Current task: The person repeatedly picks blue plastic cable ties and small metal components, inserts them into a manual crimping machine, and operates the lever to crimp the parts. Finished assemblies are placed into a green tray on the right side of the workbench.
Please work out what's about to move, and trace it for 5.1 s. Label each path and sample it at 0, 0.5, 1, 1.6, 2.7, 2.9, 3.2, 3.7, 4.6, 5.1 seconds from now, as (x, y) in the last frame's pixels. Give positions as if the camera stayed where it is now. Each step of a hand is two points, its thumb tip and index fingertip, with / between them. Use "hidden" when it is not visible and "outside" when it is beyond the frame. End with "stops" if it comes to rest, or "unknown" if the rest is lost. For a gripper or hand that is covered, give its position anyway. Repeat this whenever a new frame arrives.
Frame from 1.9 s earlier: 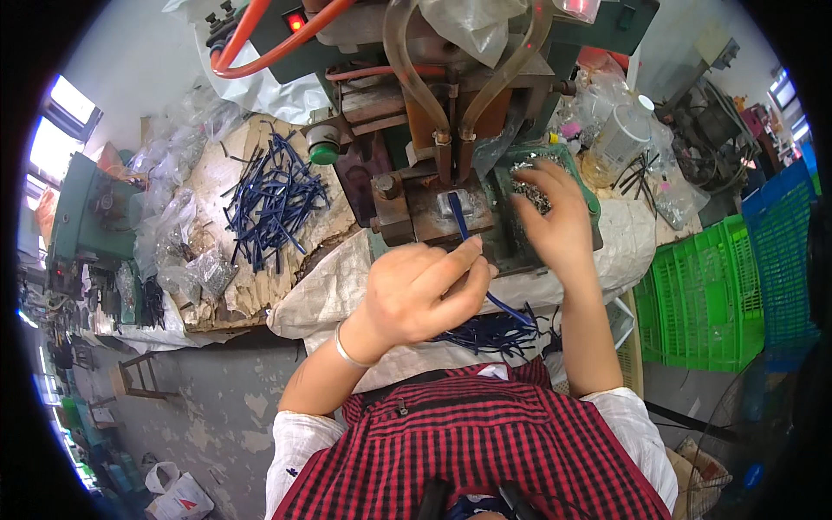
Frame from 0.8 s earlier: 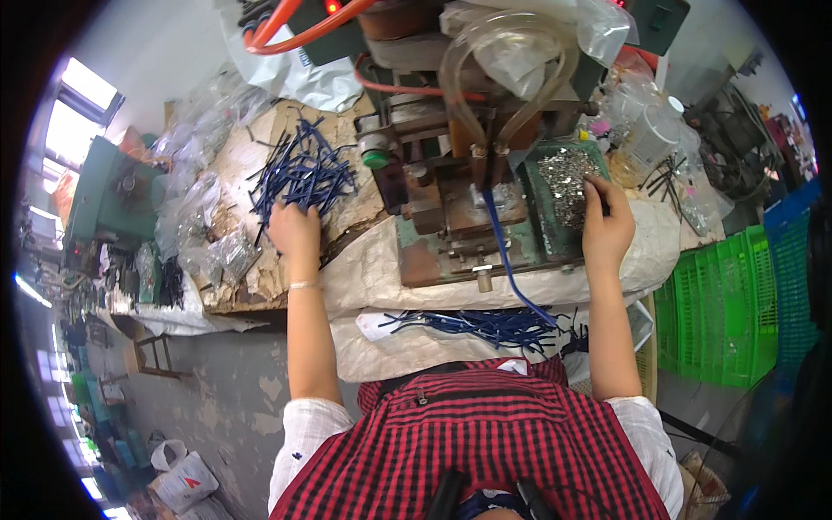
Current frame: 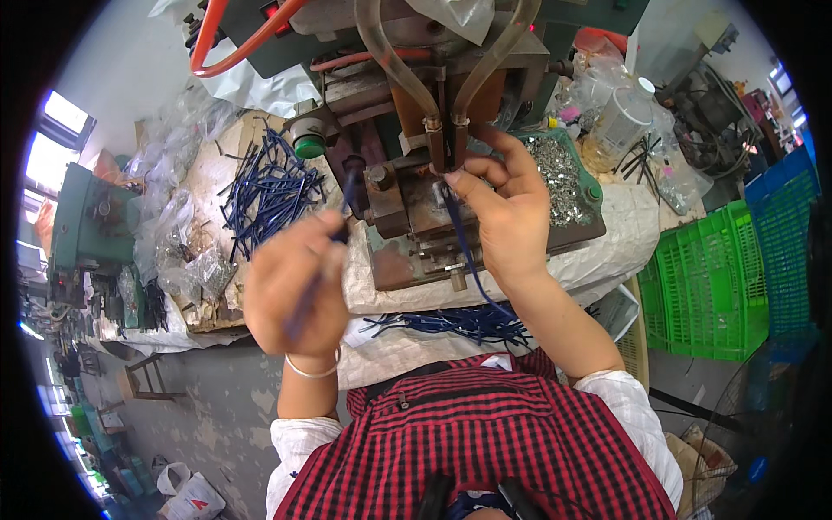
blue plastic strip: (322, 260) (475, 262) (477, 264) (477, 264) hidden hidden hidden hidden hidden hidden
blue plastic strip: hidden hidden hidden hidden hidden hidden hidden hidden (435, 284) (476, 264)
left hand: (344, 238)/(327, 240) (475, 262)/(469, 267) (297, 257)/(296, 249) (292, 204)/(289, 200) (479, 251)/(477, 245) (479, 250)/(475, 243) (343, 267)/(349, 259) (277, 235)/(280, 230) (446, 273)/(436, 269) (478, 263)/(476, 257)
right hand: (457, 177)/(472, 135) (547, 188)/(550, 178) (553, 183)/(557, 174) (542, 179)/(540, 168) (544, 191)/(550, 179) (521, 190)/(525, 177) (542, 171)/(546, 165) (571, 192)/(571, 181) (470, 204)/(480, 145) (547, 183)/(549, 177)

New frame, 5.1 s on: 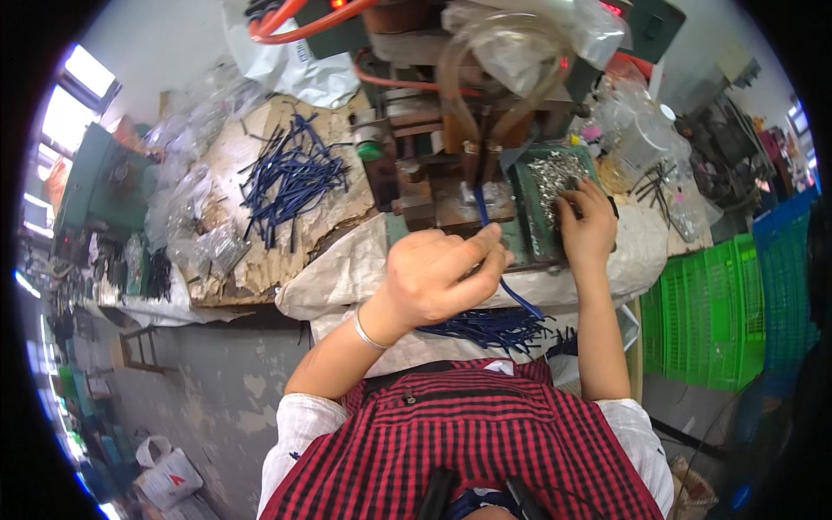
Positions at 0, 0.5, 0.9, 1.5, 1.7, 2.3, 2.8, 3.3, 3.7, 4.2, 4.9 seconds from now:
blue plastic strip: hidden hidden (293, 190) (356, 228) (460, 270) (493, 257) (493, 257) (493, 257) (493, 257) hidden hidden
blue plastic strip: hidden hidden hidden hidden hidden hidden hidden (309, 173) (307, 182) (495, 263) (494, 264)
left hand: (497, 263)/(498, 256) (299, 208)/(300, 207) (307, 189)/(305, 185) (373, 216)/(358, 215) (467, 271)/(461, 263) (466, 280)/(467, 274) (305, 186)/(300, 180) (321, 167)/(315, 162) (320, 155)/(321, 153) (505, 265)/(504, 256) (275, 211)/(272, 207)
right hand: (566, 198)/(569, 192) (563, 190)/(564, 182) (600, 225)/(600, 216) (487, 178)/(506, 144) (494, 202)/(507, 156) (576, 201)/(579, 194) (568, 181)/(573, 174) (535, 182)/(535, 170) (484, 179)/(496, 150) (560, 204)/(568, 189) (563, 186)/(570, 186)

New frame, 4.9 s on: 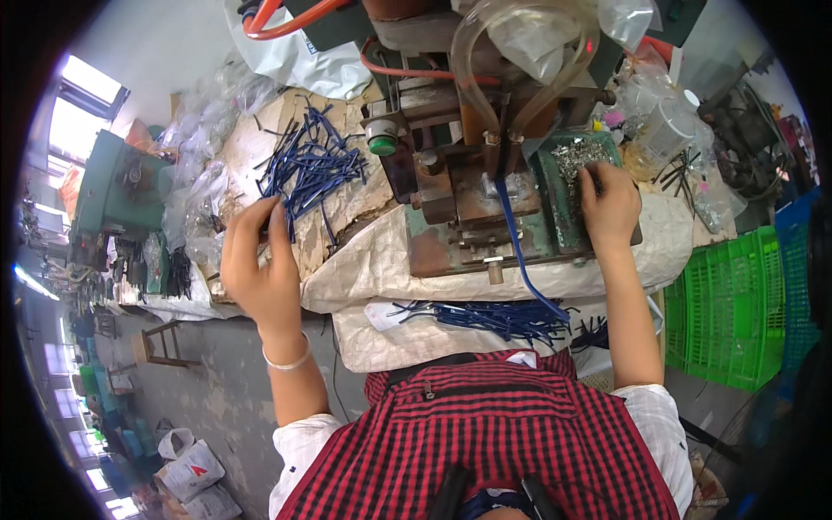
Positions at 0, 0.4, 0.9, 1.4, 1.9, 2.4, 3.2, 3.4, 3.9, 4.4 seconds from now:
blue plastic strip: hidden hidden (293, 188) (510, 255) (502, 254) (511, 256) (511, 256) hidden hidden hidden
blue plastic strip: hidden hidden hidden hidden hidden hidden (343, 193) (436, 264) (507, 254) (522, 259)
left hand: (287, 211)/(283, 207) (299, 216)/(296, 215) (301, 187)/(297, 182) (523, 264)/(513, 257) (514, 257)/(515, 254) (303, 196)/(302, 189) (358, 190)/(350, 181) (461, 259)/(456, 249) (520, 262)/(515, 257) (328, 235)/(328, 228)
right hand: (585, 172)/(592, 172) (606, 202)/(610, 195) (510, 169)/(520, 144) (553, 184)/(556, 152) (555, 153)/(562, 144) (617, 176)/(617, 167) (506, 169)/(523, 134) (501, 180)/(519, 129) (579, 188)/(585, 175) (588, 175)/(589, 169)

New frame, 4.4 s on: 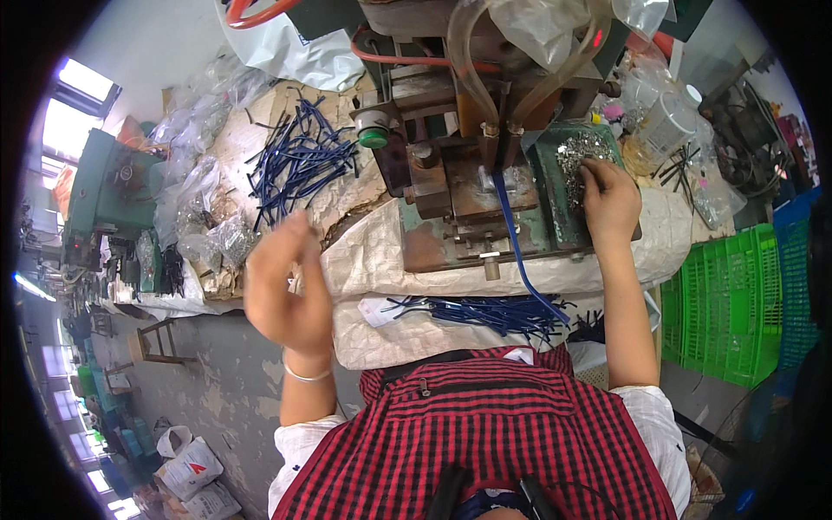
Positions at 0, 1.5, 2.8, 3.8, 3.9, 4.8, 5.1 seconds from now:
blue plastic strip: hidden (471, 257) (519, 247) hidden hidden hidden hidden
left hand: (316, 234)/(315, 227) (491, 249)/(486, 241) (314, 187)/(313, 182) (517, 258)/(516, 255) (518, 255)/(517, 252) (311, 179)/(311, 179) (333, 179)/(331, 173)
right hand: (585, 168)/(587, 161) (548, 183)/(542, 127) (597, 178)/(595, 167) (564, 174)/(564, 148) (572, 178)/(575, 156) (600, 161)/(603, 152) (595, 164)/(597, 154)

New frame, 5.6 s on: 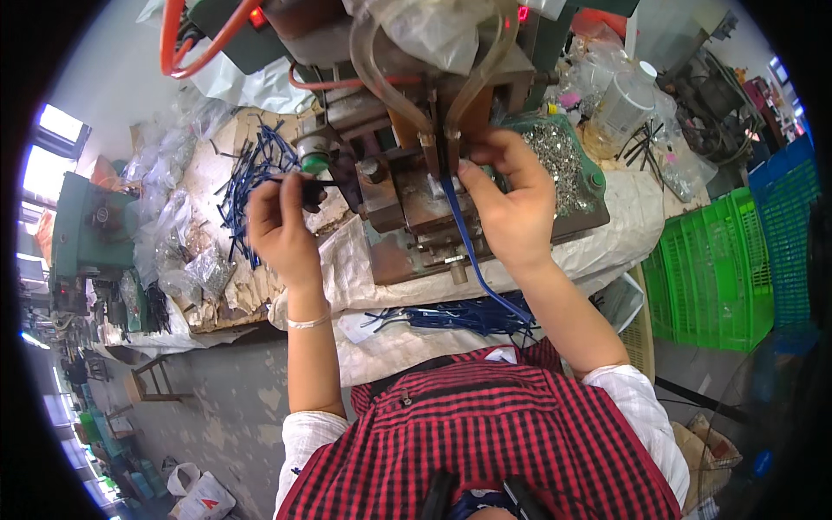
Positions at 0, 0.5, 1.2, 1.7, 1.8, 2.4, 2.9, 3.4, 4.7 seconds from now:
blue plastic strip: (296, 185) (392, 249) (466, 254) (470, 252) (470, 252) (470, 252) hidden hidden hidden
blue plastic strip: hidden hidden hidden hidden hidden (279, 195) (445, 268) (472, 254) (476, 257)
left hand: (287, 181)/(287, 183) (401, 237)/(395, 231) (457, 262)/(462, 254) (257, 207)/(256, 201) (293, 194)/(287, 189) (277, 193)/(276, 187) (464, 267)/(454, 256) (481, 256)/(475, 248) (283, 209)/(275, 197)
right hand: (461, 167)/(467, 135) (533, 180)/(541, 151) (551, 138)/(555, 138) (578, 154)/(570, 155) (549, 141)/(544, 144) (459, 171)/(460, 162) (493, 178)/(489, 151) (539, 142)/(544, 134) (544, 171)/(542, 156)

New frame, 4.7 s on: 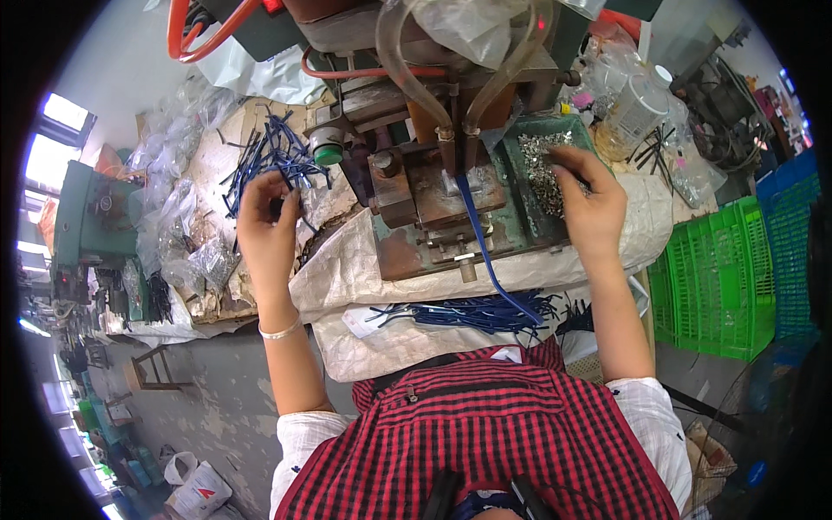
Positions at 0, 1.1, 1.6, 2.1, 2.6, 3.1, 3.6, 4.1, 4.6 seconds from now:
blue plastic strip: hidden (289, 203) (464, 255) (492, 243) (510, 255) (510, 255) hidden hidden hidden
blue plastic strip: hidden hidden hidden hidden hidden hidden hidden (268, 196) (482, 241)
left hand: (290, 199)/(283, 188) (264, 207)/(277, 167) (466, 245)/(465, 236) (477, 252)/(479, 247) (283, 111)/(264, 115) (289, 157)/(292, 154) (286, 226)/(292, 210) (283, 193)/(277, 194) (496, 254)/(491, 247)
right hand: (556, 171)/(555, 155) (465, 161)/(482, 124) (558, 171)/(564, 154) (539, 161)/(537, 148) (569, 167)/(570, 159) (555, 186)/(553, 175) (465, 163)/(476, 121) (582, 210)/(595, 194) (560, 164)/(566, 162)

